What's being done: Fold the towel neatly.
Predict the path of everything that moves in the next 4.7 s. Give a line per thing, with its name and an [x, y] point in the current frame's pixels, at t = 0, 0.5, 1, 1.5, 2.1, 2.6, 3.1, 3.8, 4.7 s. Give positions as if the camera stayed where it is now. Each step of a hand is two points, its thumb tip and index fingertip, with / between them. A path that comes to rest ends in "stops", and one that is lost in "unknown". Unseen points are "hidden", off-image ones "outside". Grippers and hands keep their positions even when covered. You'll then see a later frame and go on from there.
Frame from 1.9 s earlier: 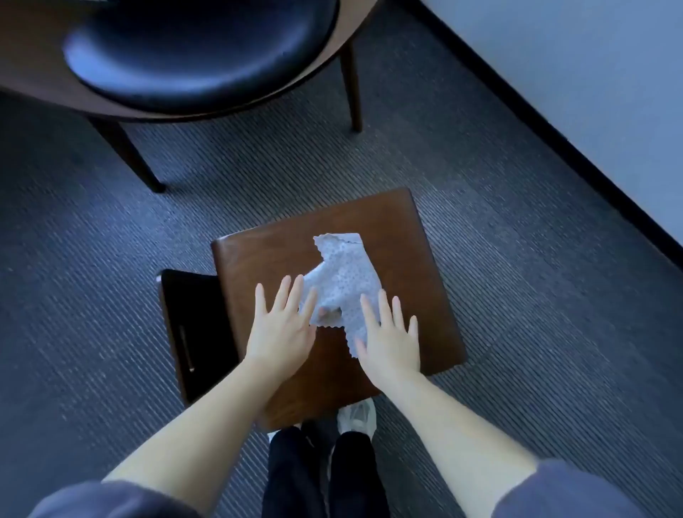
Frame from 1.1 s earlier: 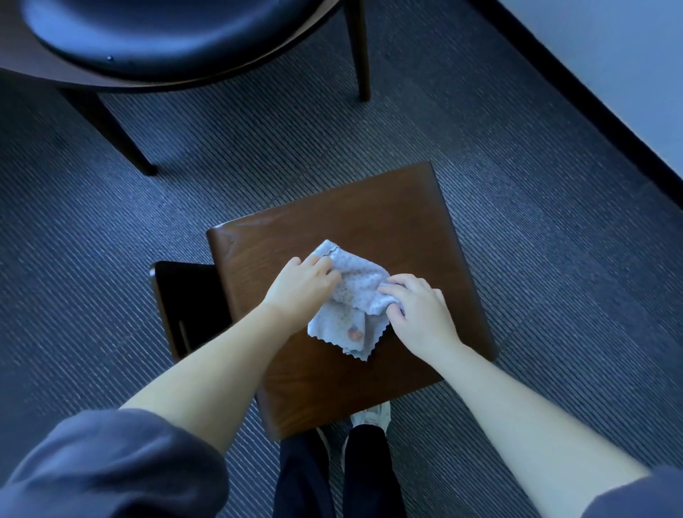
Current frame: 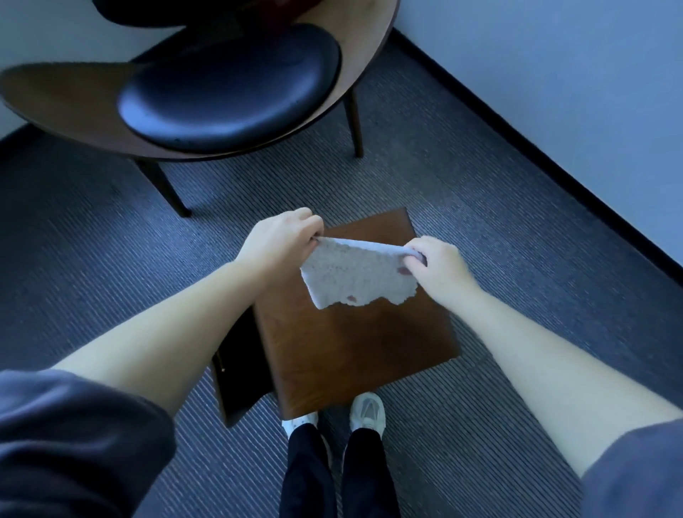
small pale patterned towel: [357, 271] [351, 268] [344, 299] [345, 302] [345, 302] [347, 304] [344, 306] [345, 308] [348, 295]
left hand: [316, 234]/[313, 234] [287, 301]/[299, 299] [312, 340]/[317, 324] [337, 279]/[326, 250] [327, 306]/[317, 276] [320, 334]/[309, 303] [295, 374]/[292, 361] [294, 323]/[297, 320] [294, 267]/[295, 267]
right hand: [407, 255]/[404, 263] [397, 295]/[385, 287] [381, 331]/[385, 336] [353, 279]/[362, 251] [365, 305]/[376, 276] [370, 334]/[378, 302] [403, 370]/[403, 353] [403, 324]/[409, 329] [405, 277]/[408, 290]

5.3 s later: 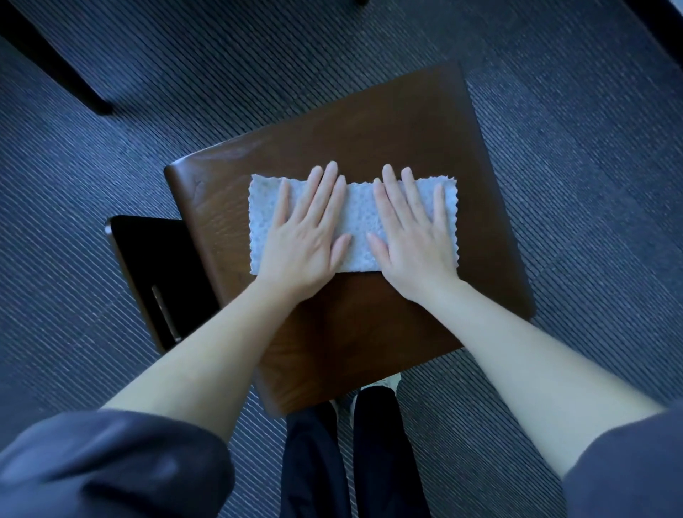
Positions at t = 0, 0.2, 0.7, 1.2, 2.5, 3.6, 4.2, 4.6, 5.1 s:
small pale patterned towel: [356, 224] [343, 224] [345, 223] [340, 210] [368, 110] [334, 238] [332, 235] [332, 233] [323, 235]
left hand: [345, 229]/[332, 179] [306, 223]/[275, 168] [300, 221]/[264, 169] [286, 253]/[253, 215] [309, 131]/[313, 120] [287, 222]/[278, 208] [284, 200]/[277, 211] [277, 202]/[274, 201] [267, 228]/[266, 226]
right hand: [375, 230]/[385, 181] [385, 229]/[399, 179] [400, 224]/[415, 174] [387, 250]/[376, 226] [429, 150]/[427, 104] [372, 199]/[371, 201] [366, 190]/[364, 192] [361, 181]/[359, 186] [321, 203]/[327, 141]

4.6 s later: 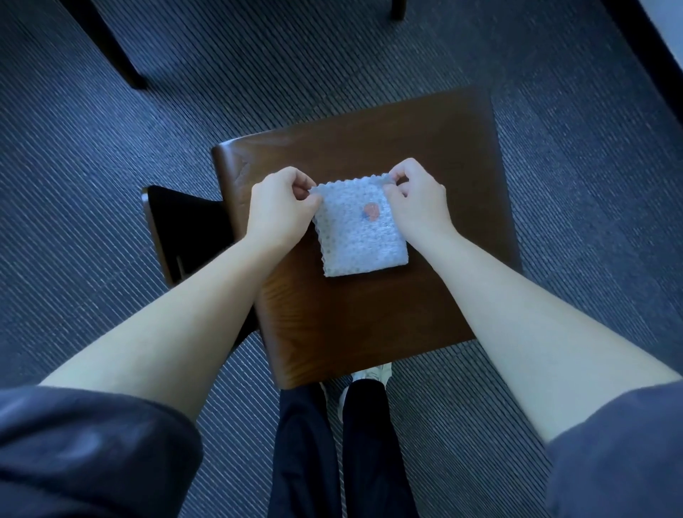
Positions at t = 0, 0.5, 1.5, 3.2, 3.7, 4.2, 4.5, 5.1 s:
small pale patterned towel: [360, 224] [351, 226] [349, 228] hidden [354, 228] [353, 228] [348, 229] [348, 242]
left hand: [314, 191]/[312, 189] [303, 213]/[302, 211] [315, 256]/[304, 251] unknown
right hand: [392, 181]/[390, 186] [353, 197]/[367, 142] [345, 198]/[356, 150] unknown

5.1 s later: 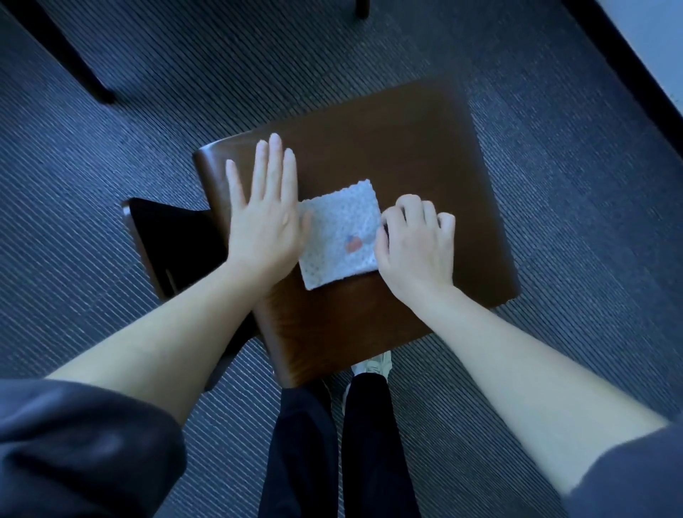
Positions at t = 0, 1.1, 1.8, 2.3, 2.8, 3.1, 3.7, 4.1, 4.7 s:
small pale patterned towel: [339, 234] [338, 234] [332, 273] [379, 330] [357, 332] [271, 346] outside outside outside
left hand: [303, 204]/[280, 149] [307, 245]/[287, 237] [299, 281]/[305, 257] [264, 350]/[313, 347] [301, 371]/[268, 295] [159, 358]/[160, 319] outside outside outside
right hand: [386, 226]/[392, 218] [375, 240]/[389, 224] [354, 269]/[345, 267] [449, 268]/[418, 301] [415, 342]/[398, 265] [354, 352]/[332, 317] outside outside outside

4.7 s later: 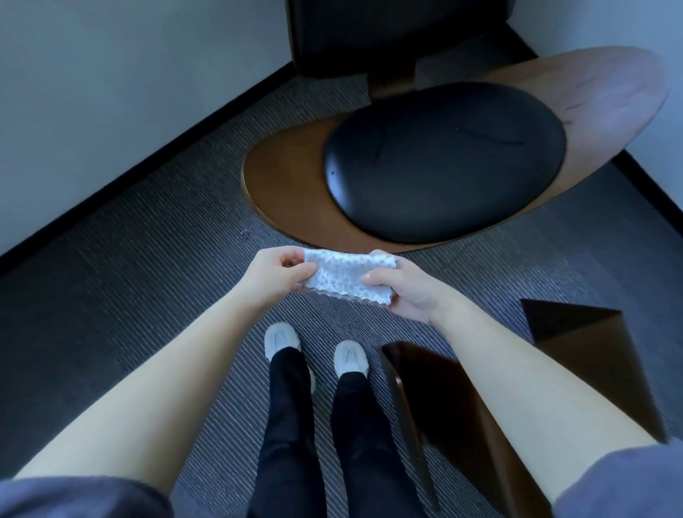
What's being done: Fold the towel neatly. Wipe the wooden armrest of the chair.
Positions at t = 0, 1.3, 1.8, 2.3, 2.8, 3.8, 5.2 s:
small pale patterned towel: [348, 274] [370, 243] [330, 236] [302, 224] [286, 214] [265, 195] [257, 164]
left hand: [312, 268]/[319, 269] [272, 216]/[271, 216] [272, 218]/[272, 219] [259, 212]/[263, 229] [246, 195]/[255, 202] [248, 189]/[255, 200] [241, 167]/[250, 169]
right hand: [358, 281]/[361, 268] [366, 267]/[366, 241] [330, 265]/[324, 226] [307, 253]/[298, 213] [295, 243]/[285, 203] [262, 214]/[264, 192] [266, 178]/[248, 159]

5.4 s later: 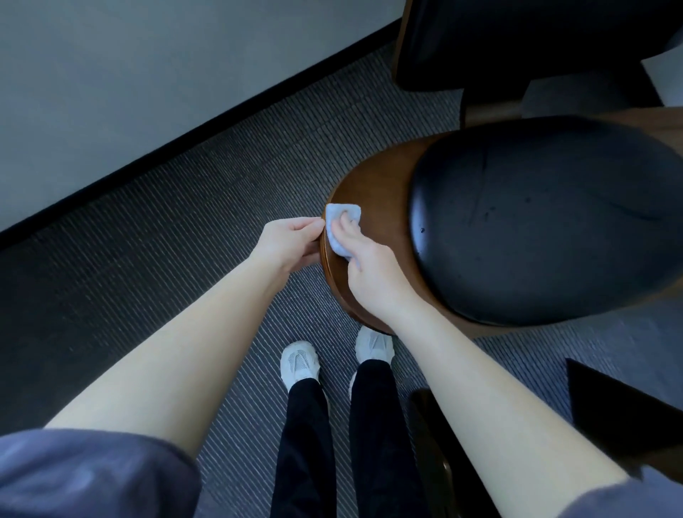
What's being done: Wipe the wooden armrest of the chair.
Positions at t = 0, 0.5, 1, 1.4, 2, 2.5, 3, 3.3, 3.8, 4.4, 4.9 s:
small pale patterned towel: [343, 226] [344, 229] [362, 177] [385, 156] [421, 137] [425, 133] [410, 146] [401, 159] [383, 162] [374, 167] [362, 210]
left hand: [322, 222]/[333, 224] [325, 216]/[336, 219] [331, 189]/[339, 185] [340, 175]/[348, 172] [353, 159]/[361, 158] [353, 161]/[363, 158] [352, 159]/[363, 156] [351, 159]/[362, 160] [341, 171]/[354, 172] [338, 175]/[354, 191] [329, 199]/[349, 199]
right hand: [361, 259]/[334, 220] [362, 264]/[337, 222] [369, 209]/[357, 169] [391, 184]/[381, 147] [413, 159]/[415, 146] [421, 152]/[423, 135] [413, 159]/[407, 136] [405, 175]/[399, 154] [386, 178]/[373, 158] [376, 186]/[370, 160] [371, 243]/[356, 200]

